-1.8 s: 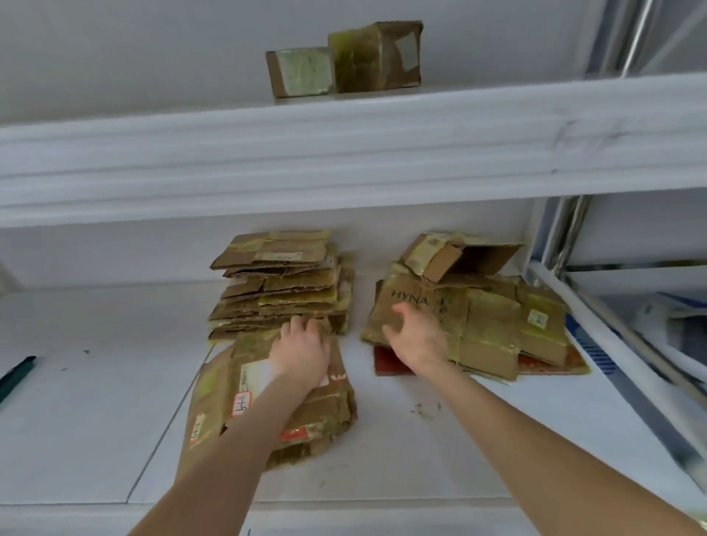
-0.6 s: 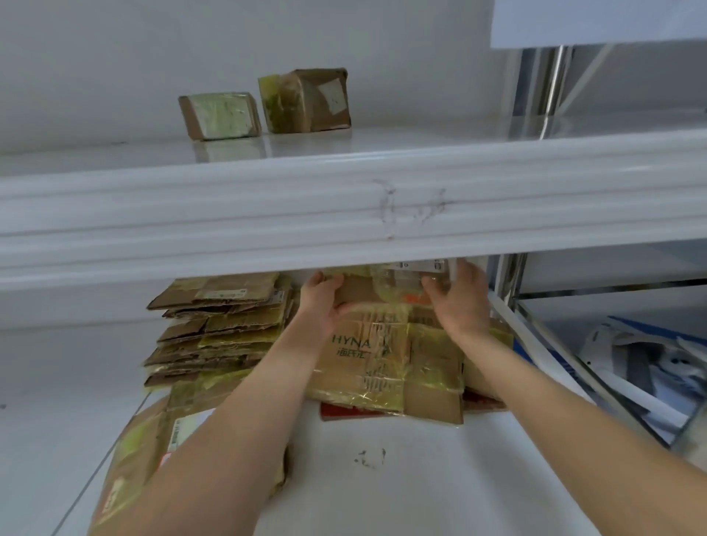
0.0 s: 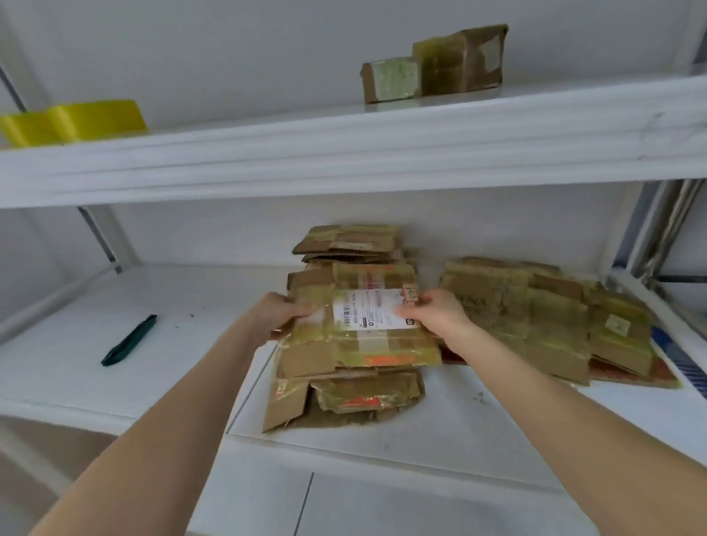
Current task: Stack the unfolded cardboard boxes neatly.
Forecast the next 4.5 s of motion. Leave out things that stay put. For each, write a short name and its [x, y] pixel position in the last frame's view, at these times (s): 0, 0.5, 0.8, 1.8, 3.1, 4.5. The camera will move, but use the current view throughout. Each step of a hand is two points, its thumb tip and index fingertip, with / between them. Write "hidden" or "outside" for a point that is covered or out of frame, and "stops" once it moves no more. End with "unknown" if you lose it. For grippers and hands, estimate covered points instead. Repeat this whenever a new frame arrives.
small cardboard box with white label and orange tape: [359, 317] [358, 353] [358, 345] [373, 340] hidden hidden
flattened HYNA cardboard box: [514, 315] [514, 315] [514, 315] [502, 259] [367, 351] [335, 337]
flattened yellow-taped box with small sticker: [616, 329] [616, 329] [616, 329] [616, 329] [616, 329] [509, 281]
left hand: [319, 308]/[304, 318] [330, 344]/[306, 332] [376, 318]/[372, 299] [366, 284]/[369, 289] [395, 327]/[389, 308] [480, 278]/[466, 284]
right hand: [392, 312]/[404, 306] [374, 352]/[398, 331] [391, 345]/[413, 331] [558, 297]/[554, 303] [440, 329]/[447, 325] [552, 285]/[560, 279]

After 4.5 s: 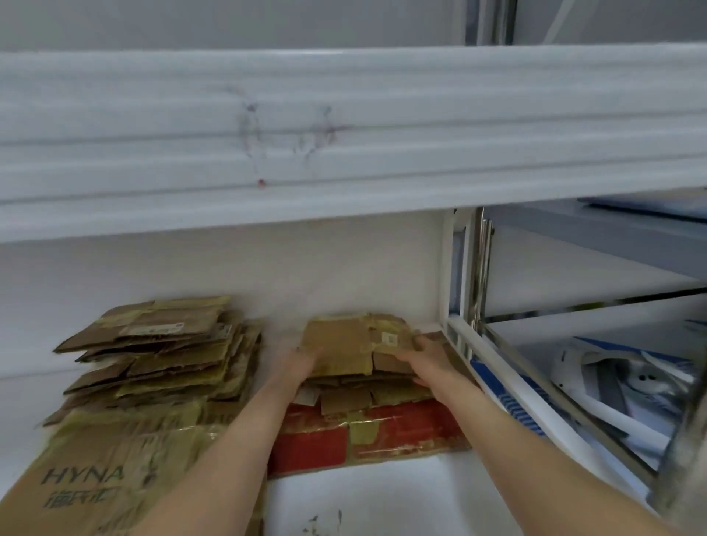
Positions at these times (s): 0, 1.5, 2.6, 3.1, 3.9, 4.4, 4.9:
flattened yellow-taped box with small sticker: [356, 346] [121, 495] [89, 477] [305, 377] [367, 348] [368, 352] [362, 329]
pile of flattened boxes with shipping label and red tape: outside outside outside [323, 452] [374, 429] [375, 429] [369, 396]
large red and brown flattened box: [365, 431] [365, 431] [365, 431] [365, 431] [365, 431] [389, 437] [381, 400]
left hand: [324, 348]/[313, 356] [49, 482]/[31, 487] outside [240, 403]/[231, 412] [320, 344]/[290, 327] [355, 454]/[368, 370] [355, 410]/[359, 342]
right hand: [391, 346]/[401, 337] [181, 485]/[231, 485] [134, 498]/[235, 440] [365, 393]/[397, 374] [393, 349]/[417, 312] [394, 445]/[379, 363] [394, 403]/[370, 339]

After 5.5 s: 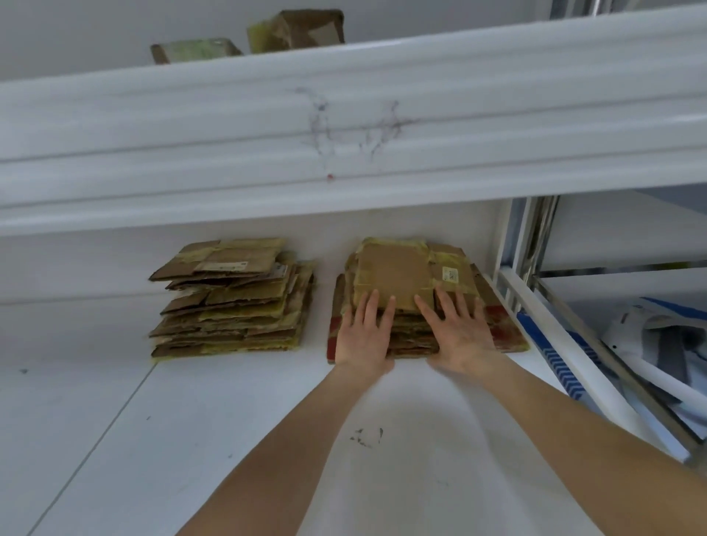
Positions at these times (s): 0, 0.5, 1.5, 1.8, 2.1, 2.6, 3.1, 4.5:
flattened yellow-taped box with small sticker: [411, 276] [420, 270] [420, 270] [420, 270] [420, 270] [420, 270] [420, 270] [399, 257]
pile of flattened boxes with shipping label and red tape: [409, 339] [434, 331] [434, 331] [434, 331] [434, 331] [434, 331] [434, 331] [417, 332]
left hand: [394, 352]/[391, 292] [271, 323]/[252, 280] [196, 354]/[202, 287] [210, 352]/[213, 287] [208, 327]/[203, 272] [223, 353]/[224, 282] [227, 348]/[218, 275] [411, 327]/[393, 271]
right hand: [421, 352]/[418, 289] [280, 330]/[297, 271] [219, 353]/[210, 287] [231, 354]/[225, 288] [228, 349]/[231, 277] [234, 352]/[236, 279] [241, 346]/[247, 279] [401, 299]/[416, 257]

